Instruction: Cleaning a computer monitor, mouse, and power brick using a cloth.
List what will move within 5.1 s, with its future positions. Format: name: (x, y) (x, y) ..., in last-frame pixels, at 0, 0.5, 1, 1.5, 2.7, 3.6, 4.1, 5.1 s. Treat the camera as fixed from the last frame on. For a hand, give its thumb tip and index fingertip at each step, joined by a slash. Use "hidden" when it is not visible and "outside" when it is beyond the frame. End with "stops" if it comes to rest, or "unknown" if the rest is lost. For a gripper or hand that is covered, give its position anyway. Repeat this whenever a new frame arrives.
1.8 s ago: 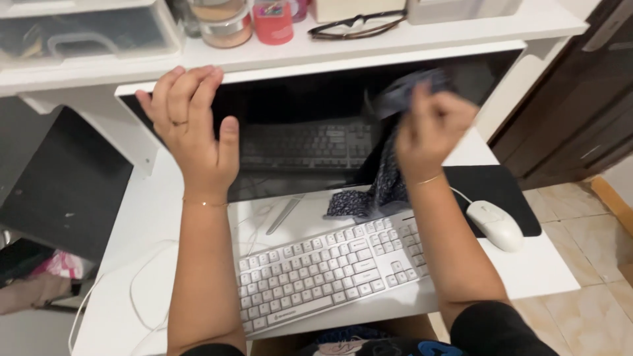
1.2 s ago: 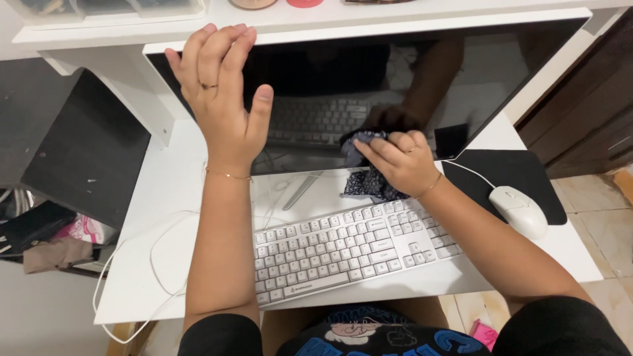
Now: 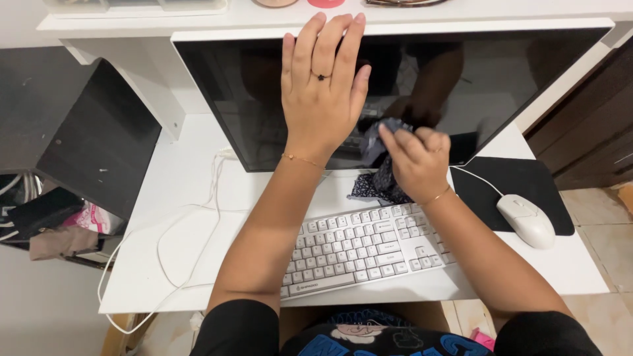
dark floral cloth: (381, 163) (365, 172) (386, 176) (354, 181) (391, 182) (418, 179) (502, 143) hidden
white computer monitor: (381, 101) (382, 90) (374, 93) (366, 93) (378, 99) (357, 102) (364, 110) (377, 204)
left hand: (363, 61)/(358, 15) (227, 120)/(208, 102) (228, 140)/(236, 126) (220, 140)/(232, 129) (225, 141)/(238, 138) (224, 143)/(237, 148) (198, 109)/(198, 87) (212, 233)/(219, 205)
right hand: (394, 144)/(379, 128) (367, 166)/(357, 162) (325, 178)/(313, 168) (296, 181)/(278, 169) (429, 175)/(410, 161) (482, 168)/(467, 153) (545, 120)/(559, 102) unknown

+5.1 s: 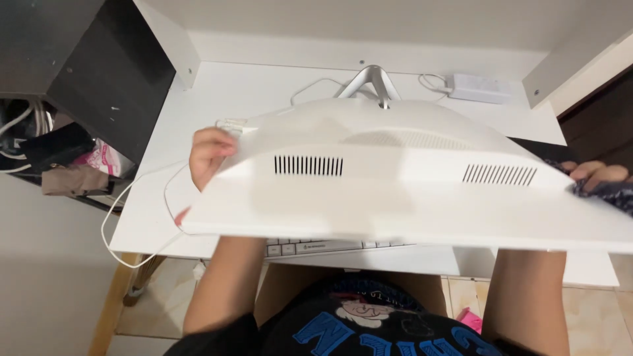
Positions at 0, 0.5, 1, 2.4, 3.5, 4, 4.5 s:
dark floral cloth: hidden hidden (479, 225) (393, 162) (399, 143) (333, 145) (361, 138)
white computer monitor: (396, 173) (388, 179) (372, 187) (368, 175) (368, 168) (381, 176) (382, 198)
left hand: (226, 182)/(235, 156) (254, 244)/(204, 211) (230, 255)/(180, 239) (236, 222)/(233, 237) (288, 221)/(288, 223) (281, 231)/(285, 227) (260, 267)/(278, 257)

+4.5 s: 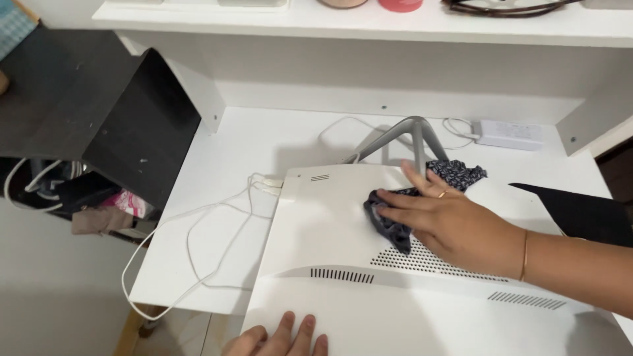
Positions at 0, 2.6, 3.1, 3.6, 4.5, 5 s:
dark floral cloth: (410, 203) (486, 187) (537, 289) (536, 260) (542, 259) (545, 261)
white computer monitor: (430, 265) hidden (423, 285) (430, 275) stops
right hand: (420, 232)/(379, 207) (500, 201)/(479, 181) (568, 329)/(525, 309) (457, 296)/(457, 274) (453, 296)/(475, 296) (453, 303)/(478, 301)

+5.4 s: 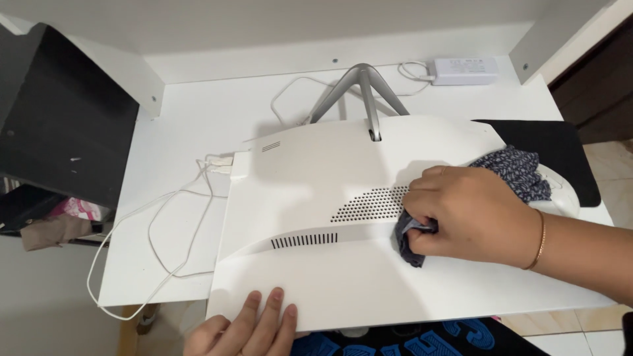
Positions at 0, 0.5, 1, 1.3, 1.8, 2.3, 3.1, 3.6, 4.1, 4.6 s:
dark floral cloth: (493, 178) (519, 226) (453, 228) (554, 244) (441, 246) (490, 235) (607, 118) (596, 9) (593, 9) outside
white computer monitor: (388, 216) (391, 217) (375, 214) (374, 217) (399, 210) (409, 198) (396, 91) (380, 37) (371, 28) (374, 29)
left hand: (281, 317)/(287, 306) (288, 335)/(281, 313) (289, 315)/(275, 294) (286, 327)/(276, 296) (295, 316)/(286, 309) (307, 314)/(281, 310) (296, 116)/(238, 118) outside outside outside
right hand: (417, 230)/(434, 224) (491, 318)/(456, 268) (371, 344)/(341, 300) (538, 312)/(535, 267) (330, 352)/(303, 282) (455, 334)/(429, 288) outside outside outside outside

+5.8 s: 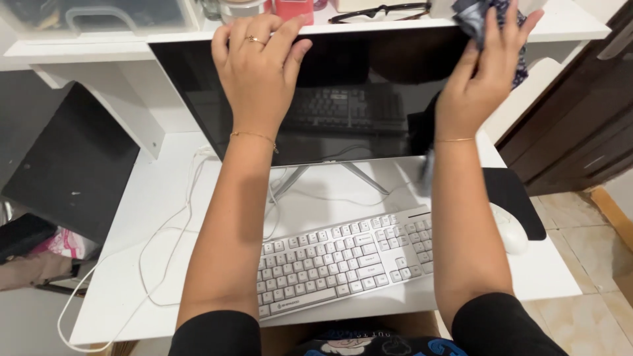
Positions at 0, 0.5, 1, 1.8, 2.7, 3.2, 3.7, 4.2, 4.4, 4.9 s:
dark floral cloth: (490, 44) (439, 137) (530, 286) (457, 257) (485, 259) (297, 171) (251, 247) (260, 273) (260, 273) (265, 265)
white computer monitor: (336, 97) (342, 89) (321, 92) stops
white keyboard: (351, 262) (351, 262) (351, 262) (349, 226) (352, 205) stops
thin white cables: (143, 252) (143, 252) (143, 252) (143, 252) (131, 248) (158, 202) (134, 228) (153, 218) (165, 193) (209, 164)
left hand: (307, 34)/(300, 21) (305, 70)/(289, 32) (238, 286)/(199, 246) (247, 235)/(238, 213) (195, 306)/(151, 241) (196, 217)/(187, 198) (173, 260)/(121, 229) (146, 241)/(128, 241) (149, 221)/(147, 220) (203, 159)/(206, 153)
right hand: (475, 42)/(485, 8) (458, 110)/(453, 93) (503, 265)/(523, 250) (429, 255)/(459, 238) (487, 189)/(481, 163) (294, 123)/(295, 107) (223, 317)/(201, 287) (184, 214)/(184, 200) (193, 190)/(198, 185) (278, 267)/(254, 263)

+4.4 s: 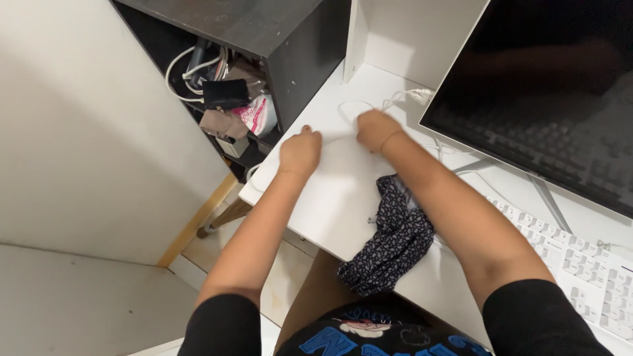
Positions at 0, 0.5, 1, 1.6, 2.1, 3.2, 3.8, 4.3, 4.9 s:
dark floral cloth: (391, 237) (399, 240) (314, 207) (328, 125) (326, 155) (351, 221) (506, 311) (482, 308) (512, 327)
thin white cables: (341, 129) (388, 122) (387, 108) stops
left hand: (315, 144)/(314, 142) (385, 115)/(388, 111) (286, 148)/(290, 133) (337, 120)/(334, 104) (324, 155)/(322, 128) (364, 236)/(365, 193) (493, 346)/(514, 304) (488, 288)/(482, 254) (589, 328)/outside
right hand: (360, 138)/(365, 135) (417, 251)/(395, 234) (334, 191)/(319, 168) (320, 136)/(325, 108) (317, 165)/(316, 137) (346, 236)/(349, 205) (510, 335)/(513, 308) (453, 302)/(467, 267) (485, 328)/(494, 316)

